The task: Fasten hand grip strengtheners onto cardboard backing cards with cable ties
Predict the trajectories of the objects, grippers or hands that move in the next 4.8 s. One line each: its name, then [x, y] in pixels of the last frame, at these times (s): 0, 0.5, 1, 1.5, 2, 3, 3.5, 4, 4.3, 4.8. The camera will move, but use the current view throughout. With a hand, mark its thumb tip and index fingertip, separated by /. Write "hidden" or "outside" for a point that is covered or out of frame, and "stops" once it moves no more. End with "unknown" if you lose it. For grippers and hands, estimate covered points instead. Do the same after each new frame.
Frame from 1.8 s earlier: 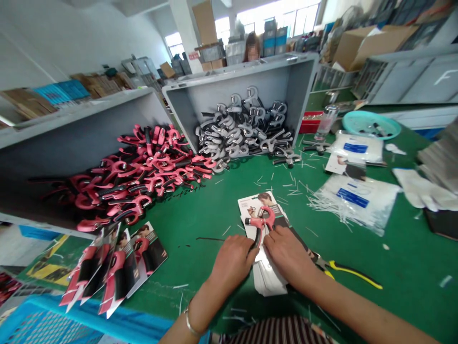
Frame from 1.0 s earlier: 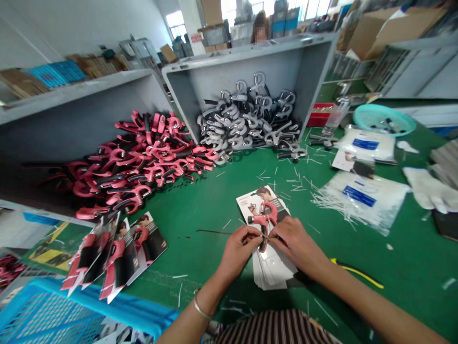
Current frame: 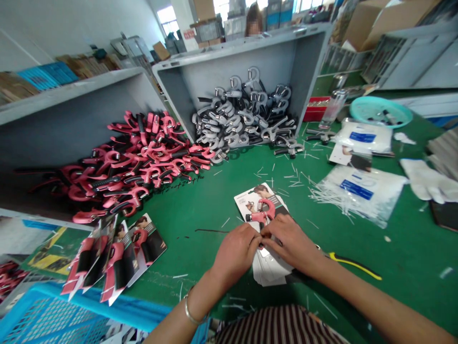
pink hand grip strengthener: [263, 217] [263, 216] [266, 216] [271, 219] [261, 220] [251, 224] [252, 228] [251, 226] [256, 228] [218, 205]
printed backing card: [268, 228] [267, 226] [269, 227] [274, 220] [263, 226] [249, 230] [247, 233] [248, 232] [254, 236] [208, 204]
yellow and black cutting pliers: [331, 256] [331, 256] [331, 256] [331, 263] [321, 267] [272, 234] [271, 237] [271, 236] [276, 241] [241, 258]
white cable tie: [260, 236] [259, 235] [261, 234] [264, 230] [251, 236] [244, 250] [245, 255] [245, 256] [243, 254] [222, 231]
left hand: [260, 239]/[260, 245] [258, 244]/[255, 229] [257, 236]/[249, 221] [258, 231]/[248, 229] [245, 228]/[248, 225] [237, 234]/[235, 226] [236, 237]/[235, 228] [237, 239]/[235, 229] [236, 237]/[237, 230] [214, 234]/[204, 222]
right hand: [262, 240]/[263, 238] [266, 233]/[265, 236] [269, 237]/[268, 242] [329, 279]/[327, 250] [327, 270]/[300, 246] [282, 238]/[274, 215] [281, 240]/[270, 216] [280, 240]/[270, 220] [285, 243]/[276, 234] [242, 263]/[243, 257]

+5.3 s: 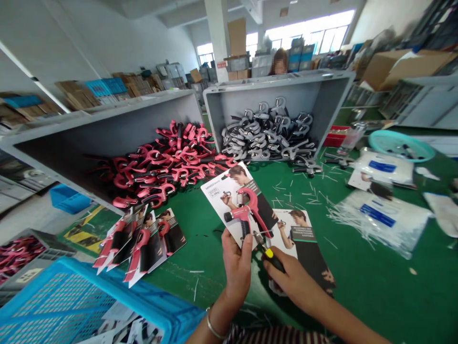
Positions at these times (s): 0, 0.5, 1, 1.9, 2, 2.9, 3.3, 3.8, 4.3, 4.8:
pink hand grip strengthener: [248, 211] [231, 222] [179, 234] stops
printed backing card: [239, 204] [228, 222] [181, 235] stops
yellow and black cutting pliers: [269, 254] [282, 292] [354, 273] stops
printed backing card: [301, 247] [301, 247] [301, 247] [289, 237] [285, 235] [284, 242] [285, 241] [283, 242] [268, 237] [264, 232]
white cable tie: hidden hidden hidden [348, 198] [349, 196] [295, 232] [292, 219] [280, 235] [285, 211] [284, 217]
left hand: [249, 236]/[237, 225] [229, 238]/[222, 232] unknown
right hand: [266, 263]/[264, 263] [279, 298]/[279, 310] [361, 244]/[354, 237] [355, 199]/[351, 204] [356, 196]/[354, 201] [297, 237]/[299, 242] [296, 219]/[287, 220] [278, 236]/[280, 242] [282, 214]/[282, 218] [280, 220]/[280, 220]

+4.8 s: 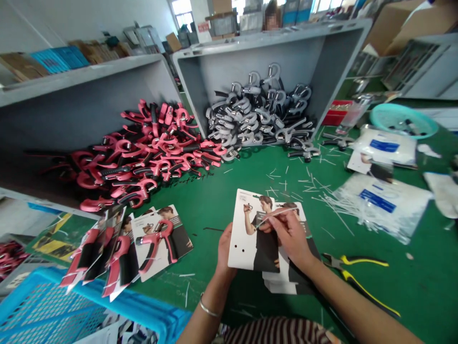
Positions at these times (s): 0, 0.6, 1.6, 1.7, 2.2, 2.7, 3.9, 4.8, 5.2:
printed backing card: [255, 230] [259, 234] [256, 241] [256, 239] [254, 235] [257, 236] [268, 241] [283, 257] [288, 257]
white cable tie: [277, 213] [272, 222] [274, 221] [261, 230] [257, 228] [259, 230] hidden hidden hidden
white cable tie: hidden hidden hidden hidden hidden hidden [331, 199] [271, 232] [282, 209]
left hand: [243, 229]/[243, 222] [255, 236]/[255, 231] [251, 246]/[257, 237] [253, 247]/[259, 238] [248, 242]/[251, 243] [244, 236]/[241, 226] [250, 231]/[248, 223] [259, 231]/[261, 229] [255, 221]/[262, 230]
right hand: [273, 218]/[273, 217] [269, 224]/[264, 225] [270, 227]/[270, 224] [269, 229]/[266, 228] [267, 232]/[259, 232] [263, 235]/[259, 234] [337, 212]/[333, 217] [274, 231]/[271, 230] [272, 225]/[274, 226]

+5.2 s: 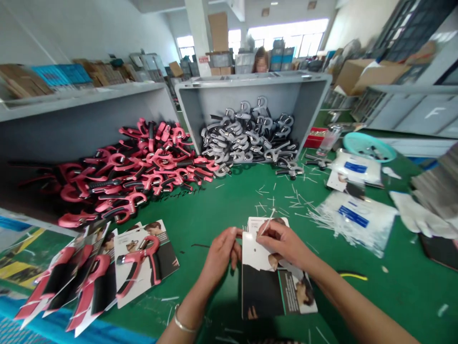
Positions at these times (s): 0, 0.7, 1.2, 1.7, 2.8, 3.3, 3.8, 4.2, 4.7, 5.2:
printed backing card: [275, 272] [277, 281] [278, 289] [278, 304] hidden hidden hidden [267, 245] [267, 246] [265, 249]
pink hand grip strengthener: hidden hidden hidden hidden hidden [183, 186] [195, 211] [227, 220] [264, 235] [265, 241]
white cable tie: [268, 223] [261, 238] [258, 247] [254, 272] hidden hidden hidden [256, 267] [260, 269] hidden
left hand: [243, 235]/[250, 244] [242, 266]/[244, 267] [249, 267]/[255, 271] [244, 269]/[244, 257] [187, 168]/[182, 166] [204, 179]/[200, 176] [203, 208]/[208, 197] [223, 208]/[226, 204] [256, 231]/[254, 228] [264, 231]/[266, 229]
right hand: [259, 239]/[261, 240] [259, 243]/[262, 245] [260, 250]/[258, 251] [255, 276]/[256, 277] unknown

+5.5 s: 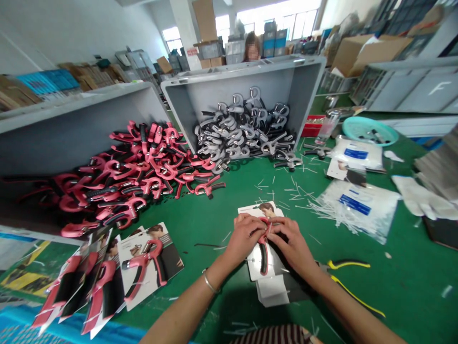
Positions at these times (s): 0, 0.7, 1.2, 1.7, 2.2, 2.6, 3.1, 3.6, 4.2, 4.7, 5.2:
left hand: [267, 230]/[269, 232] [266, 231]/[268, 231] [264, 228]/[265, 231] [278, 269]/[276, 267] [253, 271]/[253, 266] [253, 266]/[257, 266] [254, 264]/[255, 264] [257, 265]/[258, 269] [254, 267]/[255, 270] [259, 271]/[255, 256] [253, 256]/[246, 241]
right hand: [270, 233]/[269, 237] [268, 241]/[266, 245] [268, 236]/[265, 238] [270, 233]/[267, 229] [268, 267]/[270, 270] [263, 267]/[263, 270] [265, 264]/[267, 268] [263, 265]/[268, 269] [258, 267]/[260, 267] [262, 266]/[263, 271] [336, 294]/[332, 255]

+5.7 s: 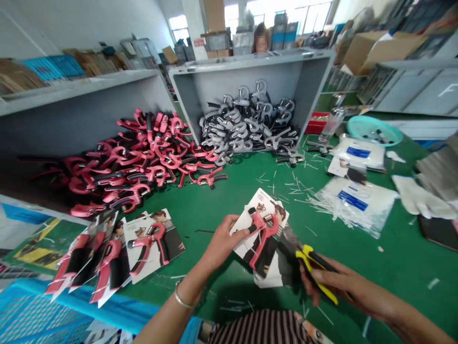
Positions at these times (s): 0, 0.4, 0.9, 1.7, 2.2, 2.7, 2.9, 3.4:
yellow and black cutting pliers: [304, 256] [283, 252] [279, 248] [254, 237] [270, 272] [310, 248] stops
printed backing card: [260, 231] [258, 230] [259, 231] [222, 199] [215, 211] [157, 246] stops
pink hand grip strengthener: [266, 231] [263, 232] [263, 233] [226, 197] [216, 210] [158, 245] stops
left hand: [248, 230]/[244, 222] [250, 233]/[246, 222] [248, 233]/[245, 223] [227, 219]/[221, 209] [202, 228]/[197, 219] [226, 239]/[220, 224] [267, 238]/[253, 219] [265, 214]/[270, 203]
right hand: [318, 272]/[301, 268] [296, 265]/[284, 266] [283, 258]/[282, 264] [255, 251]/[256, 227] [267, 285]/[263, 280] [320, 236]/[316, 226] [313, 208]/[309, 207] [288, 191]/[288, 197]

